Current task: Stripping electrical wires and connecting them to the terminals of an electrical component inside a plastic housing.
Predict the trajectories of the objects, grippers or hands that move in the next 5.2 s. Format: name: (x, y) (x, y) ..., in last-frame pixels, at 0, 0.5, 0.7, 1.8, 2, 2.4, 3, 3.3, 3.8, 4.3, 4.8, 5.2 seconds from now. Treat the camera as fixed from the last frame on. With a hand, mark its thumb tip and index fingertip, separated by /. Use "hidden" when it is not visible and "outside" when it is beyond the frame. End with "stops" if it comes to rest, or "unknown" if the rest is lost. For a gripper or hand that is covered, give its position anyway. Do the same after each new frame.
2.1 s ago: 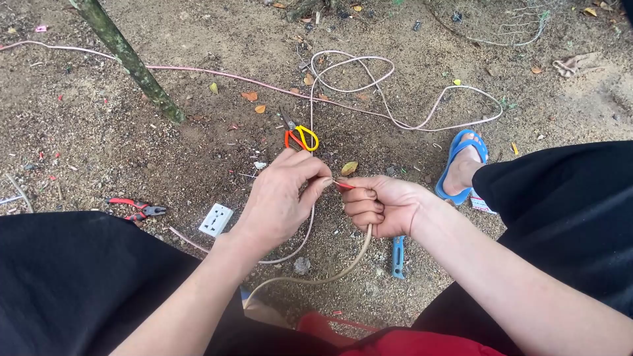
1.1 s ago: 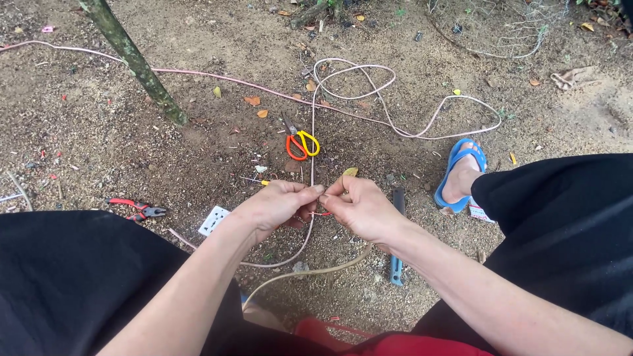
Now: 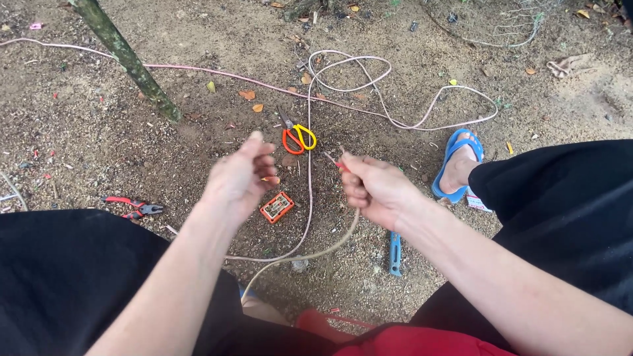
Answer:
orange socket housing with brass terminals: (277, 207) (277, 207) (277, 207) (277, 207) (223, 153) (227, 144) (294, 146) (291, 137) (289, 125) (300, 121) (302, 124) (307, 125)
beige cable with stripped wire ends: (318, 253) (316, 248) (317, 254) (276, 258) (277, 257) (282, 259) (320, 249) (319, 250) (313, 250) (318, 247) stops
left hand: (254, 134)/(273, 152) (316, 151)/(319, 161) (316, 164)/(315, 168) (225, 184)/(203, 165) (224, 183)/(199, 160) (239, 167)/(210, 163) (272, 150)/(295, 154) (264, 148)/(284, 144) (265, 138)/(286, 136) (271, 137)/(294, 135) (272, 138)/(298, 135) (277, 138)/(302, 135)
right hand: (346, 155)/(348, 166) (330, 155)/(333, 157) (331, 165)/(331, 167) (319, 181)/(317, 189) (321, 178)/(318, 187) (318, 179)/(318, 188) (356, 156)/(357, 162) (349, 148)/(351, 154) (324, 146)/(327, 146) (330, 139)/(329, 147) stops

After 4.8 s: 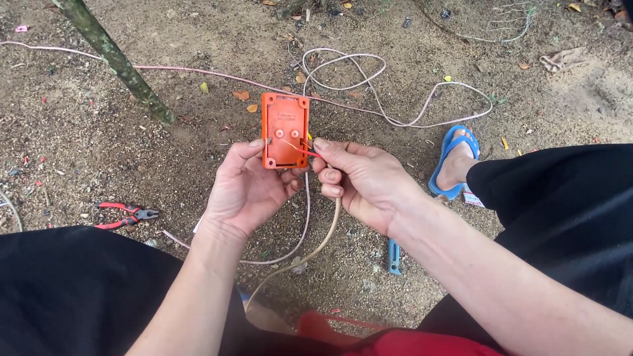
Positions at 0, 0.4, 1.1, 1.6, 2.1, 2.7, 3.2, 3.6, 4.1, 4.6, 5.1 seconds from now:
orange socket housing with brass terminals: (285, 131) (290, 130) (292, 129) (304, 135) (305, 134) (311, 140) (322, 140) (336, 128) (348, 141) (326, 143) (315, 148)
beige cable with stripped wire ends: (311, 254) (311, 255) (313, 254) (315, 254) (319, 252) (325, 257) (316, 248) (314, 241) (318, 238) (314, 245) (315, 246)
left hand: (259, 141)/(286, 138) (265, 142)/(291, 137) (273, 141)/(294, 135) (289, 152)/(301, 132) (296, 155)/(305, 133) (303, 164)/(314, 142) (327, 160)/(315, 143) (341, 157)/(318, 129) (347, 168)/(326, 138) (312, 134)/(316, 148) (302, 145)/(308, 153)
right hand: (318, 142)/(320, 150) (320, 143)/(321, 148) (320, 146)/(318, 147) (322, 144)/(322, 147) (326, 147)/(325, 143) (324, 155)/(325, 141) (333, 138)/(324, 145) (341, 148)/(332, 138) (340, 152)/(336, 141) (329, 160)/(327, 150) (327, 160)/(327, 149)

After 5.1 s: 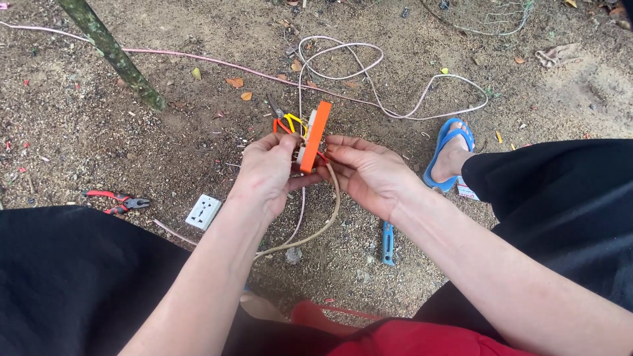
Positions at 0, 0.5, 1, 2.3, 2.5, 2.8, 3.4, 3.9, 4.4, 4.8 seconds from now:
orange socket housing with brass terminals: (314, 136) (294, 133) (304, 139) (308, 135) (310, 131) (310, 137) (320, 130) (326, 126) stops
beige cable with stripped wire ends: (313, 236) (292, 202) (300, 207) (315, 235) (309, 231) (307, 220) (298, 211) (288, 209) stops
left hand: (301, 133)/(307, 142) (266, 131)/(271, 136) (274, 138)/(279, 142) (296, 137)/(302, 134) (297, 129)/(299, 137) (299, 136)/(306, 144) (295, 125)/(299, 131) (303, 127)/(309, 122) (305, 122)/(309, 123) (304, 120)/(307, 122)
right hand: (326, 149)/(326, 139) (323, 139)/(323, 124) (328, 157)/(325, 129) (310, 144)/(317, 150) (313, 138)/(320, 147) (316, 138)/(323, 144) (329, 134)/(326, 140) (345, 123)/(333, 130) (345, 121)/(329, 126) (342, 125)/(333, 131)

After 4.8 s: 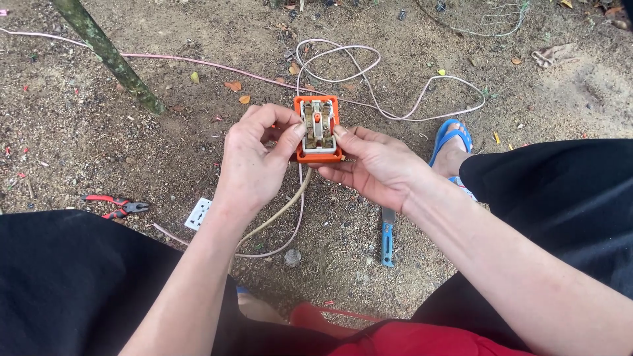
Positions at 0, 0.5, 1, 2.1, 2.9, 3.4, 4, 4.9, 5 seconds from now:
orange socket housing with brass terminals: (318, 128) (318, 122) (313, 127) (311, 119) (303, 104) (299, 97) (293, 97) stops
right hand: (337, 130)/(328, 136) (337, 124)/(330, 132) (332, 127)/(328, 134) (342, 111)/(338, 110) (345, 103)/(343, 108) (337, 113)/(335, 111) (324, 120)/(327, 122) (326, 128)/(324, 121) (328, 128)/(327, 123)

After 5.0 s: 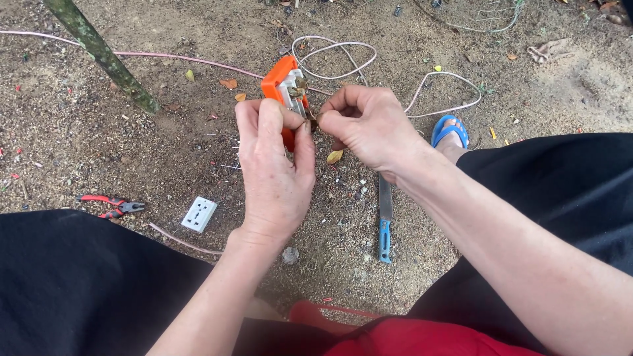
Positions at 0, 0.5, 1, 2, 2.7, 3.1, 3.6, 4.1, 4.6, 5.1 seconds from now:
orange socket housing with brass terminals: (289, 97) (294, 103) (297, 105) (300, 123) (300, 121) (296, 127) (298, 121) (285, 102) (274, 89) (284, 91)
beige cable with stripped wire ends: hidden hidden (237, 266) (289, 228) (273, 219) (281, 226) (259, 214) hidden hidden hidden
left hand: (302, 129)/(294, 131) (302, 124)/(293, 126) (304, 124)/(294, 124) (280, 118)/(270, 117) (284, 117)/(273, 117) (278, 121)/(272, 118) (298, 123)/(291, 123) (295, 132)/(290, 124) (295, 116)/(287, 118) (301, 125)/(295, 124)
right hand: (324, 125)/(322, 120) (323, 121)/(327, 119) (330, 125)/(326, 123) (319, 115)/(314, 108) (316, 114)/(320, 119) (319, 125)/(307, 111) (316, 112)/(321, 121) (311, 102)/(313, 108) (312, 107)/(310, 105) (313, 117)/(318, 114)

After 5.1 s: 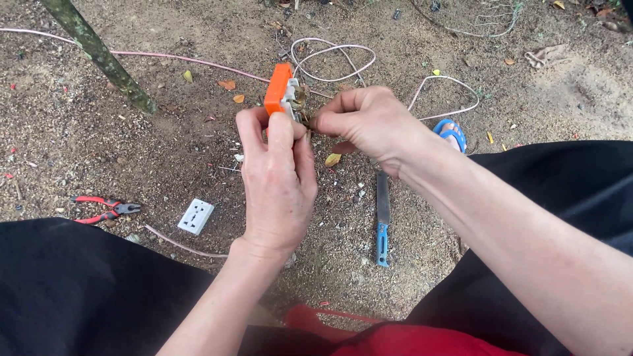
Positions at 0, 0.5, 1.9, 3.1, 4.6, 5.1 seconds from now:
orange socket housing with brass terminals: (286, 101) (291, 106) (284, 96) (278, 94) (271, 96) (284, 102)
left hand: (302, 136)/(297, 134) (303, 139)/(302, 140) (291, 127)/(292, 131) (284, 123)/(279, 127) (290, 119)/(278, 126) (291, 135)/(285, 132)

